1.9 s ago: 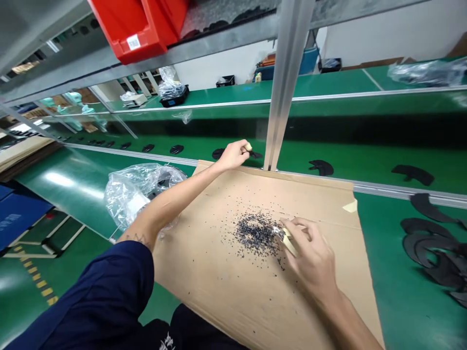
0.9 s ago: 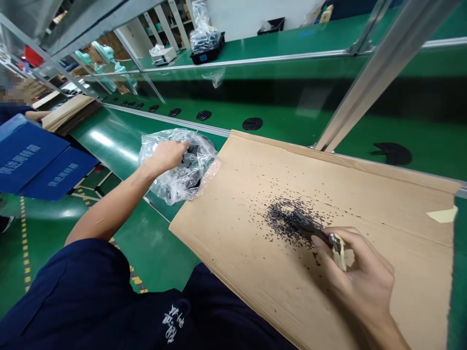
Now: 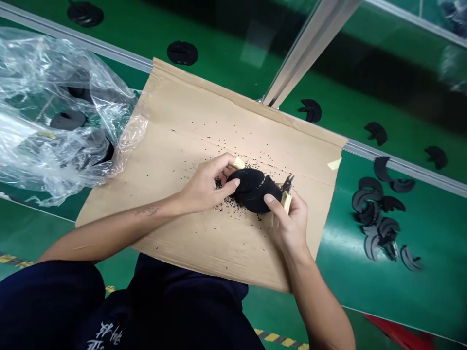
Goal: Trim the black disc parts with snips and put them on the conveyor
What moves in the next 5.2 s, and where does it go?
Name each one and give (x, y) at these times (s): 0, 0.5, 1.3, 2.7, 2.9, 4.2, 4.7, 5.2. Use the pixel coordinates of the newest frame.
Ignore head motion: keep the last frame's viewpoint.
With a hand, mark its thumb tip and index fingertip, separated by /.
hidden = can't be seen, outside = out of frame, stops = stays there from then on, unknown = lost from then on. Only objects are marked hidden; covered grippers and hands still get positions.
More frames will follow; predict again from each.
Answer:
yellow-handled snips: (286, 193) (284, 197) (277, 200) (269, 212) (273, 209) (266, 206) (264, 197) (268, 208)
black round disc part: (247, 187) (251, 193) (247, 191) (239, 203) (240, 199) (241, 200) (238, 195) (239, 194)
black crescent-shaped part: (266, 195) (267, 199) (261, 197) (251, 206) (250, 202) (248, 203) (246, 197) (249, 197)
left hand: (240, 181)/(245, 173) (242, 187)/(250, 178) (245, 185)/(251, 178) (249, 208)/(256, 198) (251, 208)/(258, 195) (251, 211)/(254, 200) (251, 203)/(253, 191) (247, 197)/(249, 188)
right hand: (264, 194)/(264, 187) (262, 194)/(264, 190) (256, 197)/(261, 192) (248, 204)/(254, 204) (249, 202)/(257, 201) (265, 198)/(261, 191) (265, 195)/(259, 186) (257, 200)/(256, 198)

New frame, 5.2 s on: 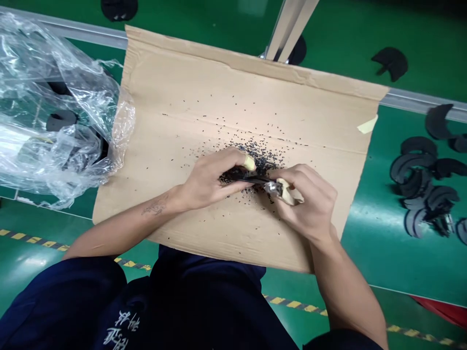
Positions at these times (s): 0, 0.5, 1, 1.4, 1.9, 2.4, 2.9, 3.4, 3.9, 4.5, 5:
yellow-handled snips: (280, 190) (293, 176) (285, 183) (285, 184) (284, 185) (290, 176) (308, 185) (297, 173) (291, 174) (289, 206) (313, 187)
black round disc part: (244, 177) (257, 182) (261, 184) (262, 186) (262, 187) (262, 186) (268, 172) (227, 24) outside stops
black crescent-shaped part: (256, 180) (269, 190) (272, 191) (273, 194) (273, 193) (277, 191) (276, 175) (232, 43) (189, 3) stops
black crescent-shaped part: (298, 51) (298, 51) (298, 51) (298, 51) (298, 51) (298, 51) (298, 51) (298, 51) (276, 17) (265, 185) (277, 178)
left hand: (254, 180)/(255, 168) (237, 172)/(259, 168) (242, 176)/(264, 171) (245, 177)/(267, 176) (246, 178)/(268, 175) (255, 184)/(272, 172) (264, 169)/(277, 168) (227, 17)/(227, 28) (258, 28)/(264, 22) (245, 162)/(251, 169) (63, 107)/(59, 108)
right hand: (266, 181)/(266, 180) (286, 172)/(280, 165) (286, 172)/(279, 165) (289, 174)/(278, 166) (288, 172)/(280, 165) (295, 169)/(285, 162) (283, 177)/(288, 178) (286, 170)/(297, 156) (298, 171)/(294, 155) (285, 191)/(279, 177) (281, 176)/(289, 172)

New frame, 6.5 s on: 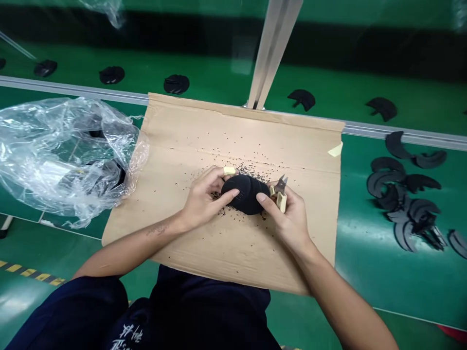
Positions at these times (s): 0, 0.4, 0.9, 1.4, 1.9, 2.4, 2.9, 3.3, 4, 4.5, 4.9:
yellow-handled snips: (280, 193) (276, 194) (277, 197) (276, 196) (264, 208) (264, 211) (263, 212) (271, 206) (261, 222) (258, 230) (269, 204)
black round disc part: (238, 192) (236, 191) (238, 192) (238, 194) (238, 199) (232, 201) (230, 201) (227, 200) (228, 213) (226, 219) (227, 198)
black crescent-shaped part: (257, 196) (253, 194) (251, 194) (251, 195) (245, 199) (240, 202) (239, 203) (234, 199) (234, 212) (233, 218) (235, 200)
left hand: (238, 190)/(237, 176) (238, 190)/(235, 178) (237, 189)/(236, 175) (240, 190)/(240, 188) (238, 202)/(245, 194) (239, 209)/(244, 191) (239, 210)/(241, 195) (238, 204)/(242, 192) (238, 208)/(239, 207) (236, 215)/(238, 214) (238, 207)/(239, 193)
right hand: (255, 190)/(266, 193) (252, 191)/(261, 192) (250, 192)/(260, 193) (248, 192)/(258, 193) (249, 202)/(248, 199) (245, 205)/(244, 202) (242, 205)/(242, 204) (244, 204)/(246, 193) (246, 210)/(241, 211) (244, 216)/(240, 216) (250, 201)/(248, 194)

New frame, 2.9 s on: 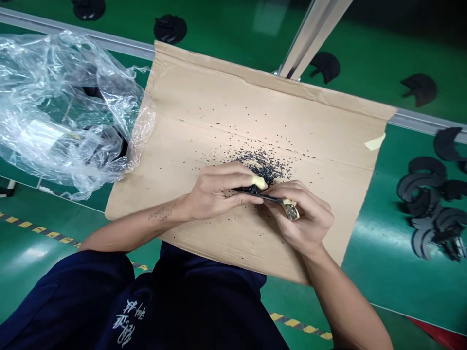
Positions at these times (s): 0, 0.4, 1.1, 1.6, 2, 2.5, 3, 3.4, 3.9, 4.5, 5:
yellow-handled snips: (290, 209) (303, 205) (287, 220) (284, 230) (298, 201) (278, 197) (278, 199) (278, 199) (278, 199) (280, 195) (288, 200)
black round disc part: (252, 193) (247, 191) (248, 205) (246, 213) (247, 188) (249, 194) (251, 196) (252, 197) (252, 196) (247, 193) (252, 189)
black crescent-shaped part: (267, 197) (261, 192) (258, 208) (256, 215) (260, 193) (260, 197) (261, 199) (261, 200) (261, 199) (259, 195) (266, 191)
left hand: (263, 204)/(268, 187) (260, 197)/(268, 184) (261, 202)/(262, 200) (262, 211)/(260, 208) (260, 200)/(264, 185) (259, 202)/(265, 189) (262, 206)/(267, 194) (260, 206)/(268, 193) (260, 205)/(268, 191) (257, 199)/(264, 188) (255, 192)/(257, 180)
right hand: (264, 198)/(266, 198) (267, 197)/(274, 186) (269, 205)/(265, 206) (267, 211)/(263, 212) (274, 194)/(274, 186) (274, 189)/(270, 182) (275, 187)/(272, 182) (275, 188)/(273, 181) (277, 187)/(277, 181) (278, 185)/(276, 186) (273, 191)/(270, 186)

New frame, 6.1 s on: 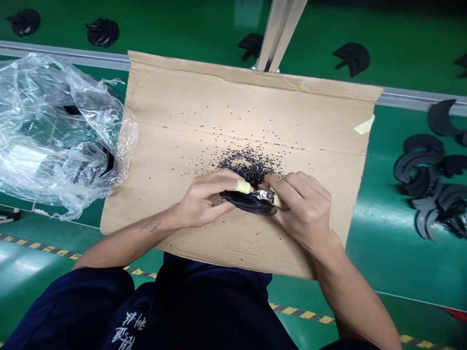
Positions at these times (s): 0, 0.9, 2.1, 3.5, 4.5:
yellow-handled snips: (268, 196) (279, 181) (319, 181) (291, 196) (304, 175)
black round disc part: (247, 201) (232, 177) (130, 1) stops
black crescent-shaped part: (259, 207) (247, 181) (140, 5) stops
black crescent-shaped part: (251, 45) (251, 45) (246, 18) (260, 184) (268, 186)
left hand: (243, 199)/(252, 190) (230, 179)/(237, 170) (224, 14)/(237, 14) (34, 89)/(37, 87) (241, 178)/(248, 161)
right hand: (266, 183)/(264, 181) (275, 175)/(274, 172) (313, 174)/(323, 142) (266, 187)/(269, 184) (270, 176)/(279, 175)

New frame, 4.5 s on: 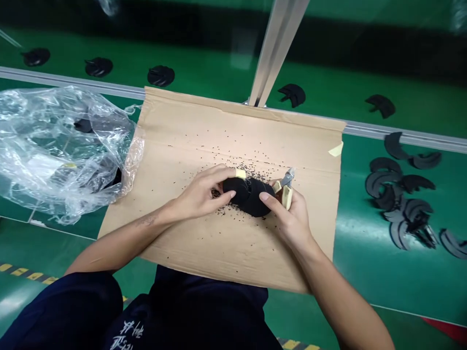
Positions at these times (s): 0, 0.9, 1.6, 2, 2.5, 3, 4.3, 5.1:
yellow-handled snips: (286, 189) (273, 195) (276, 195) (275, 195) (266, 207) (270, 215) (268, 216) (267, 210)
black round disc part: (237, 191) (237, 196) (237, 195) (236, 195) (239, 201) (234, 205) (238, 204) (227, 216)
black crescent-shaped part: (258, 198) (253, 199) (254, 197) (253, 197) (251, 202) (250, 208) (251, 209) (241, 215)
left hand: (235, 191)/(240, 176) (241, 192)/(231, 182) (243, 191)/(237, 180) (243, 193)/(243, 190) (243, 203)/(244, 194) (243, 215)/(250, 194) (238, 207)/(249, 196) (240, 209)/(241, 208)
right hand: (259, 189)/(267, 189) (248, 193)/(255, 193) (248, 195)/(257, 195) (247, 196)/(255, 194) (250, 202)/(249, 200) (248, 207)/(248, 204) (250, 207)/(247, 206) (239, 215)/(243, 203)

